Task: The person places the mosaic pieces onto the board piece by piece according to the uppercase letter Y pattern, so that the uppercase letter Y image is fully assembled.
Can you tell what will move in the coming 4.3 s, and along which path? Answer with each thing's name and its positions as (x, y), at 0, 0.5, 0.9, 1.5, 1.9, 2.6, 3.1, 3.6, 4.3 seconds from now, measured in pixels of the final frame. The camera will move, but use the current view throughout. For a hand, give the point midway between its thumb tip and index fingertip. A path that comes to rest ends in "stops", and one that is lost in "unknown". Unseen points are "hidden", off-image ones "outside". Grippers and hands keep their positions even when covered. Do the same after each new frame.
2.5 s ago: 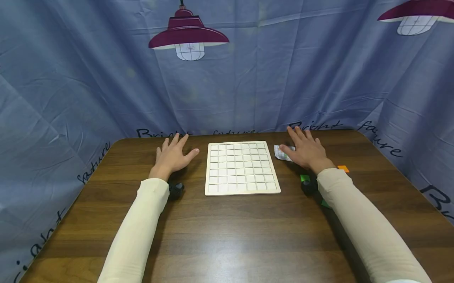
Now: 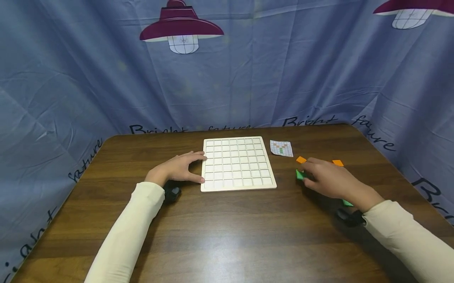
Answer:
green square tile: (300, 175) (248, 167) (238, 174) stops
green square tile: (348, 203) (348, 203) (348, 203) (348, 203) (348, 203) (348, 203) (346, 199) (325, 189) (241, 161)
right hand: (306, 179) (252, 169) (243, 175) (247, 177) (242, 178) (300, 178) (346, 203) (327, 192) (245, 164)

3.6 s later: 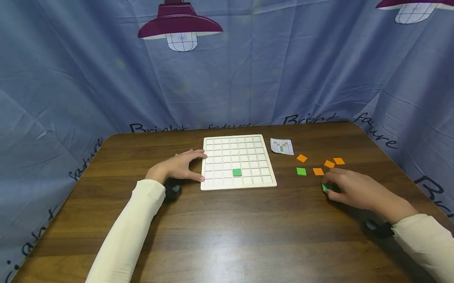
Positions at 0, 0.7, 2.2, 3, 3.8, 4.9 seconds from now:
green square tile: (326, 188) (241, 160) (236, 165) stops
lime green square tile: (302, 171) (302, 171) (302, 171) (302, 171) (295, 168) (235, 159)
right hand: (328, 190) (245, 163) (238, 167) (313, 170) (301, 170) (240, 160)

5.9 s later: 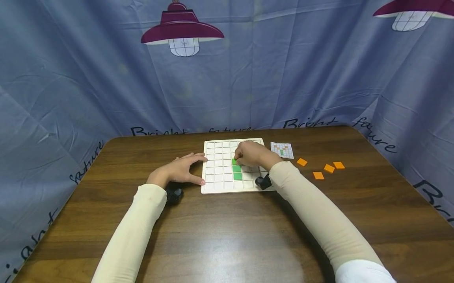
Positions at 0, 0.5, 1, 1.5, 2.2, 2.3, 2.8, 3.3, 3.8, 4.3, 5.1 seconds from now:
orange square tile: (302, 162) (302, 162) (302, 162) (301, 162) (300, 161) (299, 162) (264, 149) (223, 144) (218, 149) stops
right hand: (240, 162) (240, 162) (250, 152) (299, 159) (307, 164) (307, 164) (270, 152) (228, 148) (223, 151) stops

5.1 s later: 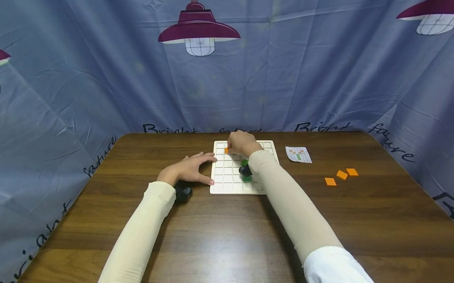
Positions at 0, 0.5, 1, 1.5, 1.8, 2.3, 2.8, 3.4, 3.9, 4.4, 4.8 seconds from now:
orange square tile: (331, 182) (331, 182) (331, 182) (331, 183) (331, 183) (320, 175) (262, 152) (239, 154) stops
right hand: (233, 153) (233, 154) (254, 151) (320, 176) (336, 186) (326, 179) (266, 156) (243, 155) (241, 159) stops

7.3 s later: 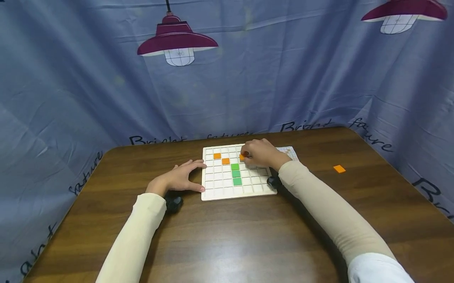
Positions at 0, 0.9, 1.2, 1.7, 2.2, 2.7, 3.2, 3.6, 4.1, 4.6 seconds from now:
orange square tile: (339, 169) (339, 169) (339, 169) (339, 169) (337, 169) (336, 169) (332, 168) (288, 153) (247, 149) (247, 153)
right hand: (247, 158) (246, 161) (246, 162) (247, 162) (286, 156) (341, 169) (338, 170) (294, 156) (251, 154) (251, 155)

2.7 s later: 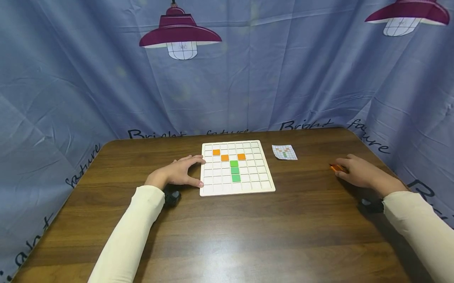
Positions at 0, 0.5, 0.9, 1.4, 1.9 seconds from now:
orange square tile: (335, 168) (331, 167) (288, 152) (248, 147) (248, 150)
right hand: (339, 169) (336, 169) (293, 154) (251, 152) (251, 152)

